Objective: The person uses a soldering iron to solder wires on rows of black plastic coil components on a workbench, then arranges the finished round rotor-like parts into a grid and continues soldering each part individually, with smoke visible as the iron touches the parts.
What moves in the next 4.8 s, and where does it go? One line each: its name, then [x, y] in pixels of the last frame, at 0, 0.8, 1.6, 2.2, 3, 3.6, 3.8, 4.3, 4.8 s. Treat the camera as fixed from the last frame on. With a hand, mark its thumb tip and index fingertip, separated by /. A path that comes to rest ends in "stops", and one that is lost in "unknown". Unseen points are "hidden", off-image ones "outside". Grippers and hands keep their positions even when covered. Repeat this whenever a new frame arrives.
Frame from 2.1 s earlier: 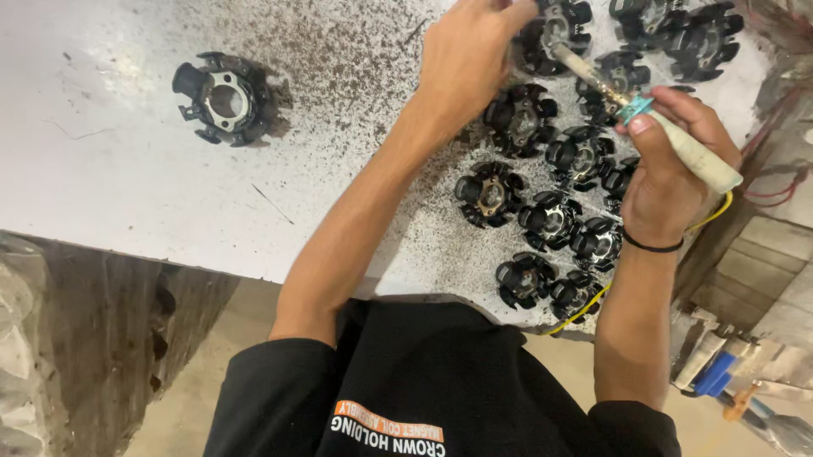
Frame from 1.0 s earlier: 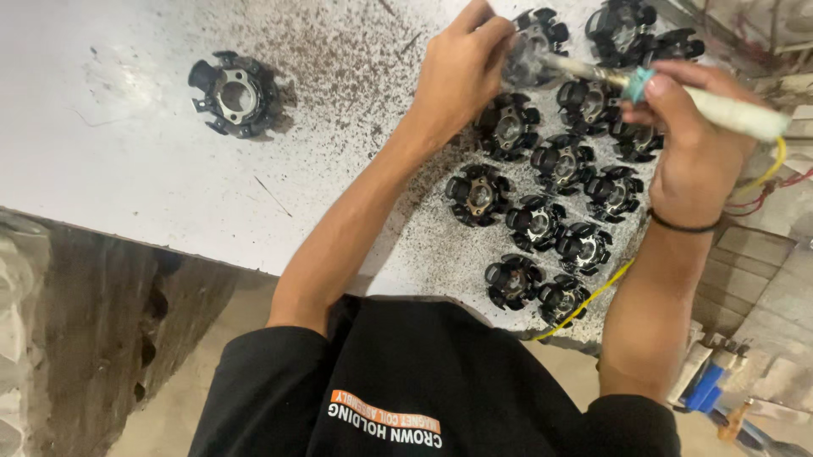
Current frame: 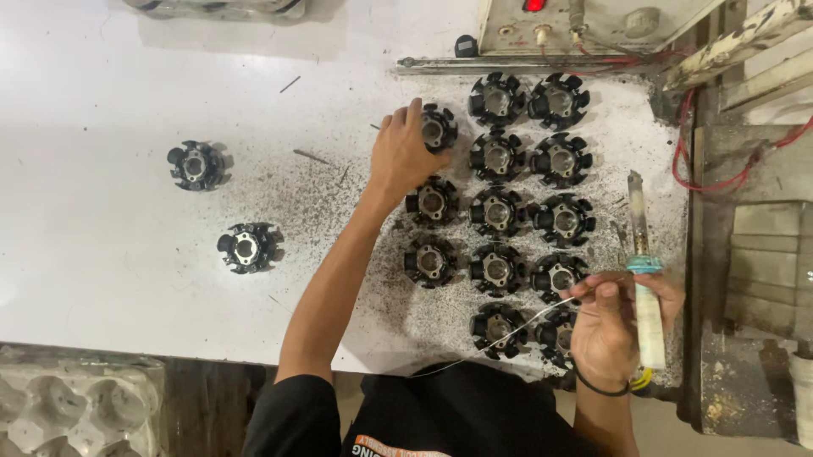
soldering iron with teal collar: [645, 273] [696, 305] [644, 302] [628, 307] [628, 325] [608, 316] [624, 326] [616, 322] [608, 328]
thin silver solder wire: [511, 334] [520, 357] [514, 361] [502, 367] [499, 375] [493, 372] [503, 375] stops
black round coil stator: [432, 129] [437, 103] [437, 103] [437, 103] [437, 103] [437, 103] [437, 103] [437, 103] hidden
black round coil stator: [429, 261] [429, 261] [429, 261] [434, 213] stops
black round coil stator: [246, 248] [246, 248] [246, 248] [246, 248] [421, 268] [431, 273] stops
black round coil stator: [194, 166] [194, 166] [194, 166] [194, 166] [194, 166] [194, 166] [194, 166] [285, 229] [437, 335]
left hand: [449, 154]/[413, 95] [449, 180]/[411, 129] [450, 234]/[407, 174] [444, 247]/[421, 187] [441, 300]/[426, 271] [438, 239]/[426, 219] [405, 235]/[386, 216] [314, 239]/[286, 229] [456, 366]/[439, 336]
right hand: [613, 287]/[642, 277] [634, 301]/[672, 313] [586, 314]/[631, 318] [574, 321]/[617, 328] [571, 335]/[615, 338] [557, 333]/[599, 334] [570, 332]/[613, 334] [561, 334]/[603, 336] [559, 349]/[599, 347]

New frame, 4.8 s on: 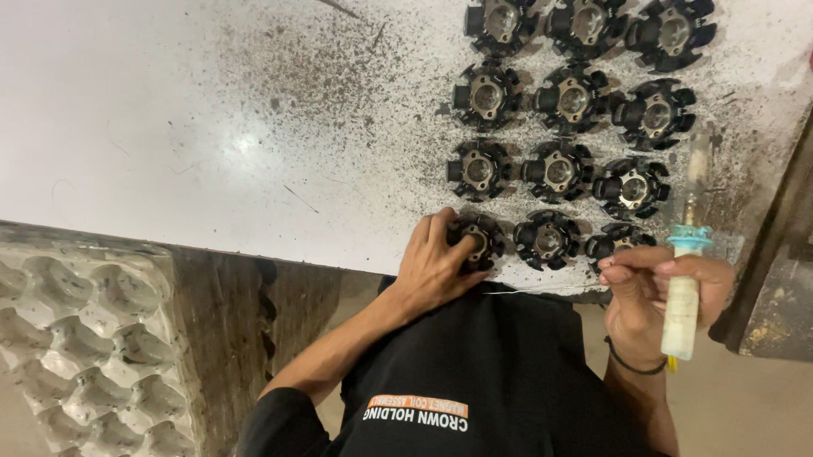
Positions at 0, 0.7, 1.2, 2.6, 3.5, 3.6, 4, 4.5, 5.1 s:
soldering iron with teal collar: [687, 246] [665, 246] [662, 198] [547, 255] [538, 334] [537, 332] [529, 330] [579, 304] [537, 316]
thin silver solder wire: [544, 291] [532, 286] [552, 233] hidden hidden hidden hidden [408, 279] [452, 246]
left hand: [486, 276]/[471, 244] [474, 125]/[474, 104] [521, 225]/[533, 218] [458, 209]/[466, 191] [443, 268]/[454, 254] [443, 271]/[455, 255] [449, 275]/[464, 253] [403, 257]/[405, 247] [438, 262]/[451, 244]
right hand: [621, 265]/[668, 266] [588, 265]/[644, 268] [580, 250]/[629, 222] [529, 250]/[540, 223] [532, 335]/[538, 311] [529, 332]/[535, 306] [517, 320]/[529, 297] [590, 304]/[572, 287] [530, 318]/[537, 294]

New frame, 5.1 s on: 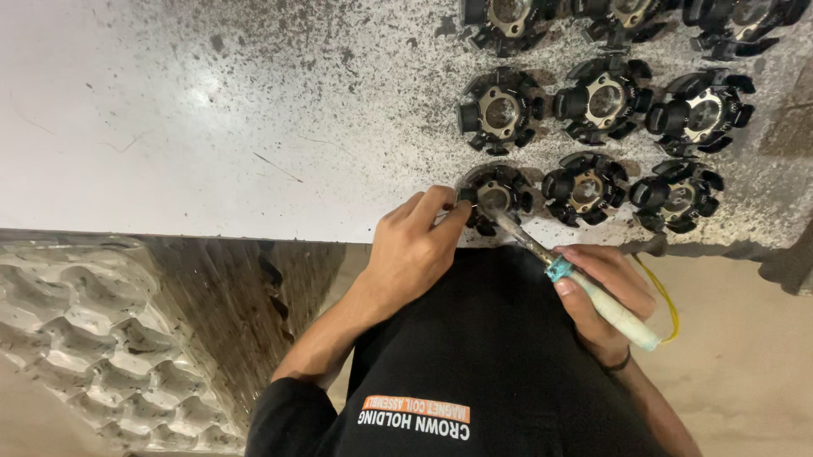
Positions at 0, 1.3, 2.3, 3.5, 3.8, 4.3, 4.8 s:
soldering iron with teal collar: [569, 277] [570, 281] [790, 279] outside hidden hidden hidden
soldering iron with white wrapped handle: hidden hidden hidden hidden [672, 243] [650, 213] [593, 196]
thin silver solder wire: [467, 207] hidden [525, 318] [664, 312] hidden hidden hidden
left hand: [451, 226]/[466, 205] [456, 229]/[467, 206] [505, 286]/[502, 286] [638, 302]/[664, 304] [678, 301]/[690, 295] [563, 239]/[600, 234] [461, 149]/[470, 126]
right hand: [562, 281]/[570, 253] [565, 286]/[571, 259] [800, 298]/[807, 267] [811, 306]/[807, 304] [662, 292]/[697, 282] [686, 255]/[655, 190] [603, 200]/[594, 175]

